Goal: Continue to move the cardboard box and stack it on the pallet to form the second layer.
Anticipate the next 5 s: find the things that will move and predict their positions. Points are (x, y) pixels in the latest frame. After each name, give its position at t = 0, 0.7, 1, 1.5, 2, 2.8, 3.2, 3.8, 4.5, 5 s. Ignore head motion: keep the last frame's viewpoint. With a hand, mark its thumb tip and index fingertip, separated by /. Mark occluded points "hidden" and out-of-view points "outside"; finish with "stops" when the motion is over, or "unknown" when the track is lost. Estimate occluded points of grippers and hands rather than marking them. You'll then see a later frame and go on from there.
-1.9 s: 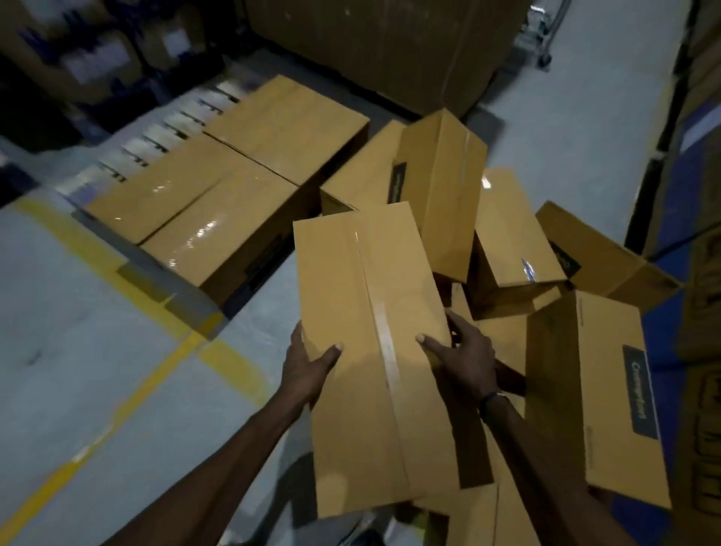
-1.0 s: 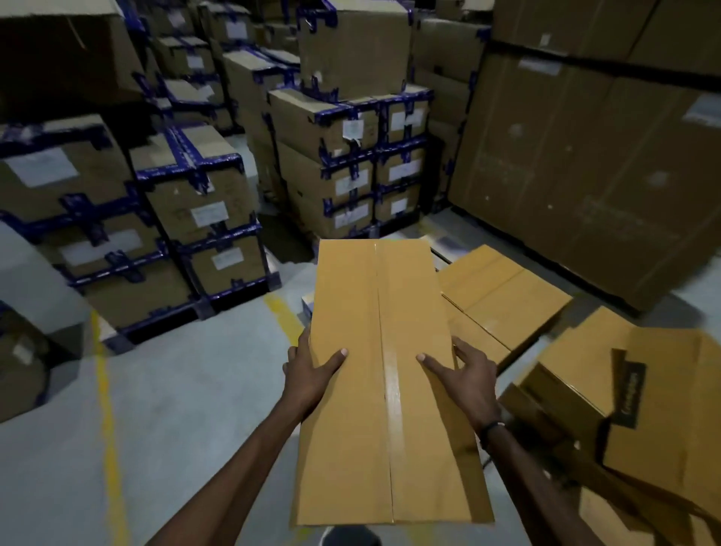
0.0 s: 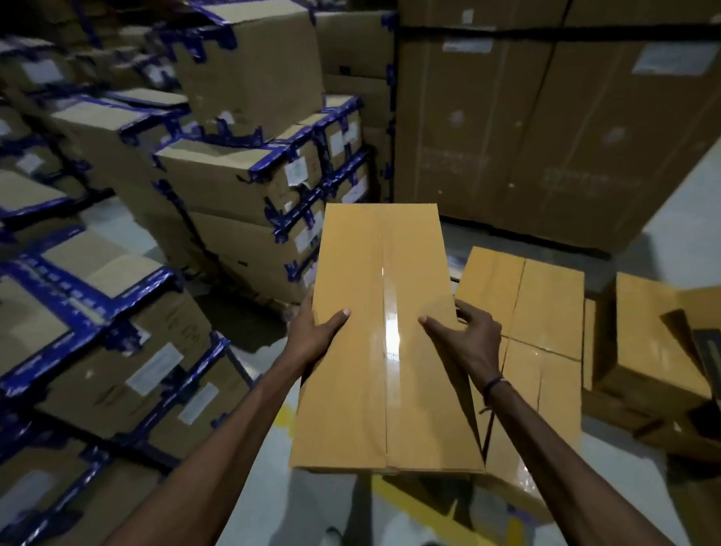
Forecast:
long brown taped cardboard box: (386, 332) (414, 268) (417, 247) (425, 253) (431, 273) (435, 289) (435, 288) (435, 280) (436, 278) (433, 275)
left hand: (347, 310)/(320, 284) (386, 221)/(366, 214) (392, 209)/(376, 204) (407, 226)/(396, 222) (415, 249)/(407, 245) (419, 273)/(411, 268) (419, 281)/(414, 269) (408, 306)/(405, 287) (408, 306)/(405, 288) (418, 288)/(416, 280)
right hand: (423, 317)/(444, 302) (432, 234)/(464, 226) (438, 216)/(462, 208) (442, 234)/(458, 227) (443, 258)/(460, 257) (446, 279)/(461, 277) (445, 287)/(457, 282) (440, 321)/(452, 307) (443, 317)/(450, 309) (443, 295)/(452, 291)

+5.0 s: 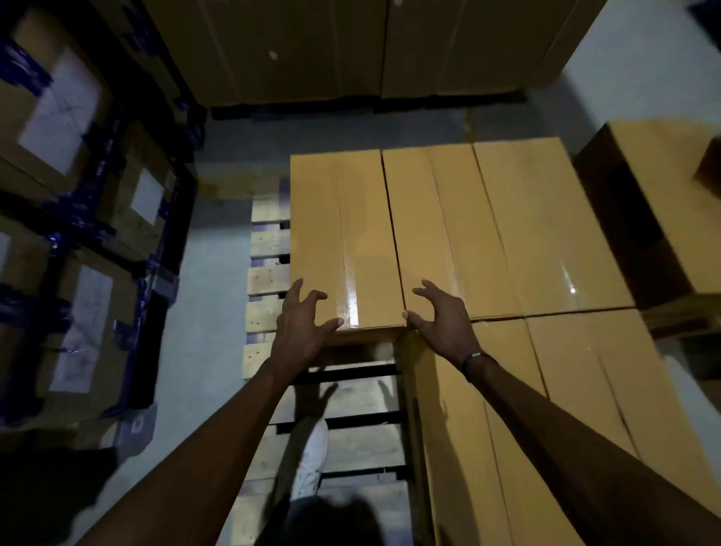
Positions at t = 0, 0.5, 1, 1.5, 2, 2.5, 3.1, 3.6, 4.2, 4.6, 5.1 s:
left hand: (343, 321)/(327, 298) (454, 532)/(352, 399) unknown
right hand: (407, 316)/(416, 292) outside unknown

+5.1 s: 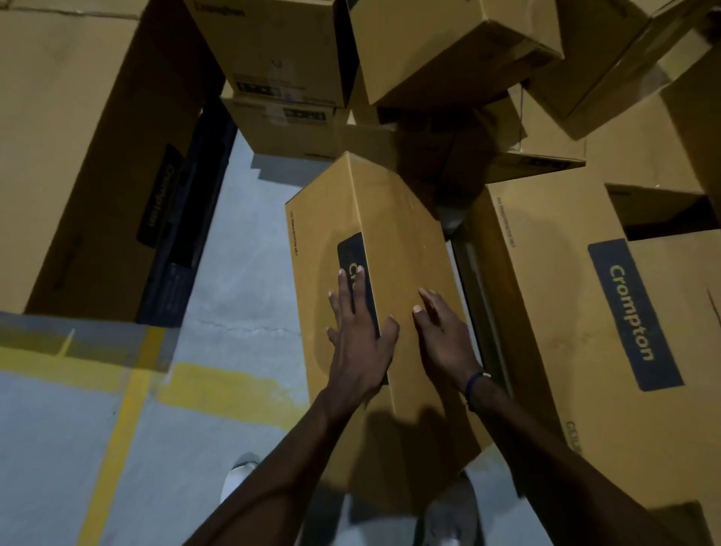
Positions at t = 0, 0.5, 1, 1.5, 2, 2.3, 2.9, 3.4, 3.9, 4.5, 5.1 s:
Crompton cardboard box with patchy tape: (377, 332) (375, 336) (358, 324) outside hidden hidden hidden hidden hidden outside outside
left hand: (391, 313)/(357, 268) (358, 318)/(312, 277) (288, 299)/(227, 247) unknown
right hand: (418, 307)/(422, 288) (425, 300)/(444, 284) (394, 278)/(414, 254) unknown

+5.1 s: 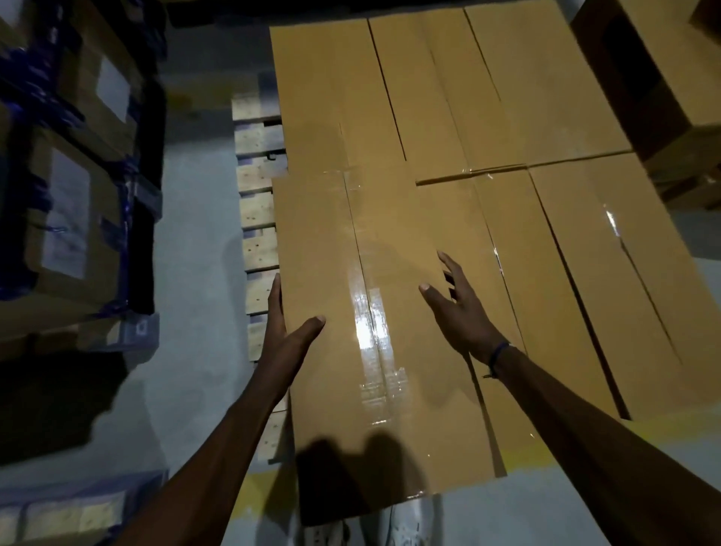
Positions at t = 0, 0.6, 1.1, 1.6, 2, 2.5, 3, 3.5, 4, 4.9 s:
Crompton cardboard box with patchy tape: (374, 335) (373, 329) (369, 328) (369, 323) (365, 317) (368, 321) (372, 328) (374, 333) (375, 334) (375, 324)
left hand: (322, 317)/(285, 276) (328, 323)/(297, 284) (333, 322)/(305, 285) (336, 335)/(303, 298) (357, 391)/(310, 345) (352, 394)/(313, 349) (347, 335)/(307, 302) (338, 272)/(298, 253) (340, 273)/(300, 252) (337, 250)/(306, 226)
right hand: (424, 284)/(441, 251) (429, 302)/(438, 268) (432, 304)/(437, 274) (438, 334)/(441, 301) (446, 389)/(451, 350) (453, 389)/(454, 354) (442, 321)/(450, 293) (412, 260)/(424, 242) (417, 261)/(426, 245) (403, 253)/(418, 212)

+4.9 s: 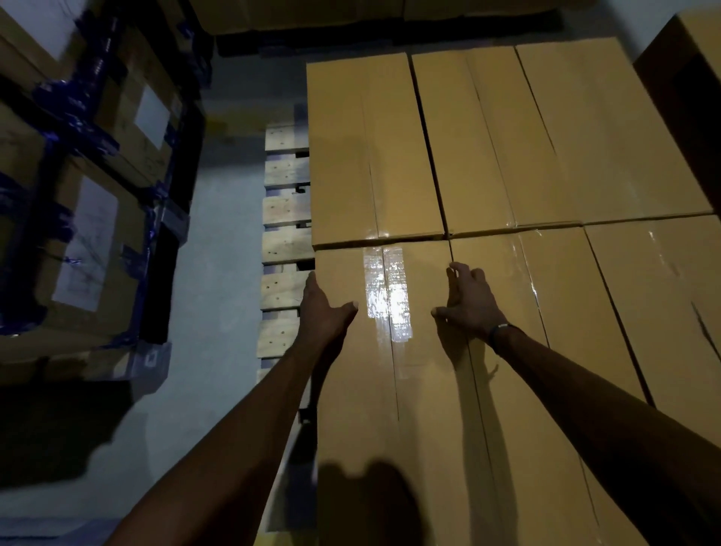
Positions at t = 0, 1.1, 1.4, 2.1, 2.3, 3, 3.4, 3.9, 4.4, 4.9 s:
Crompton cardboard box with patchy tape: (394, 388) (390, 359) (391, 357) (392, 356) (393, 356) (398, 395) stops
left hand: (358, 307)/(326, 276) (357, 278)/(322, 229) (358, 279)/(325, 231) (356, 280)/(326, 231) (355, 281)/(326, 233) (355, 290)/(344, 254) (391, 282)/(373, 242) unknown
right hand: (433, 315)/(452, 268) (428, 271)/(427, 221) (405, 270)/(394, 240) (423, 277)/(450, 221) (422, 278)/(444, 220) (436, 293)/(448, 250) (498, 292)/(516, 250) unknown

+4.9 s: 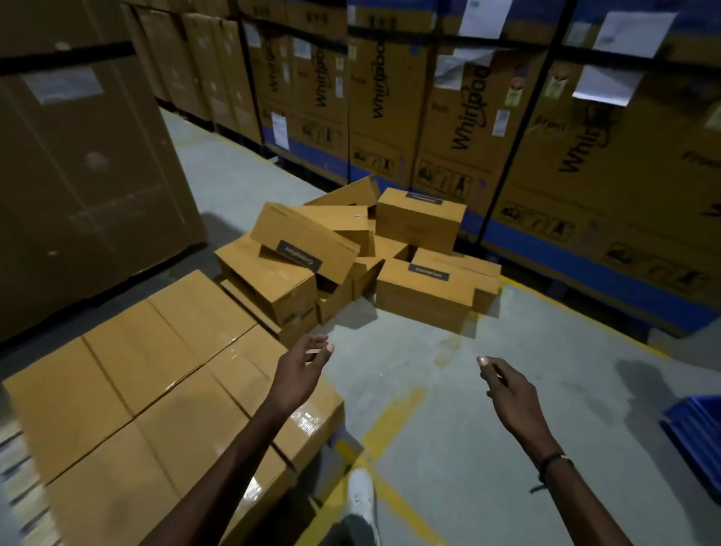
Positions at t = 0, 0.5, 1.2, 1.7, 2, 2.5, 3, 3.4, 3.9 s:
brown Crompton cardboard box: (425, 290) (425, 290) (425, 290) (425, 290) (425, 290) (427, 290) (422, 299) (421, 310) (420, 323)
left hand: (329, 346)/(329, 341) (414, 243)/(413, 244) (455, 208)/(454, 208) (440, 211)/(439, 214) (440, 230)/(439, 232) (432, 267)/(426, 270) (427, 275)/(415, 281) (420, 278)/(407, 294) (413, 296)/(398, 313)
right hand: (483, 361)/(475, 364) (528, 270)/(521, 277) (518, 197)/(514, 204) (476, 191)/(472, 196) (458, 213)/(456, 217) (435, 260)/(432, 261) (433, 268)/(431, 272) (425, 280)/(422, 284) (418, 286)/(419, 295)

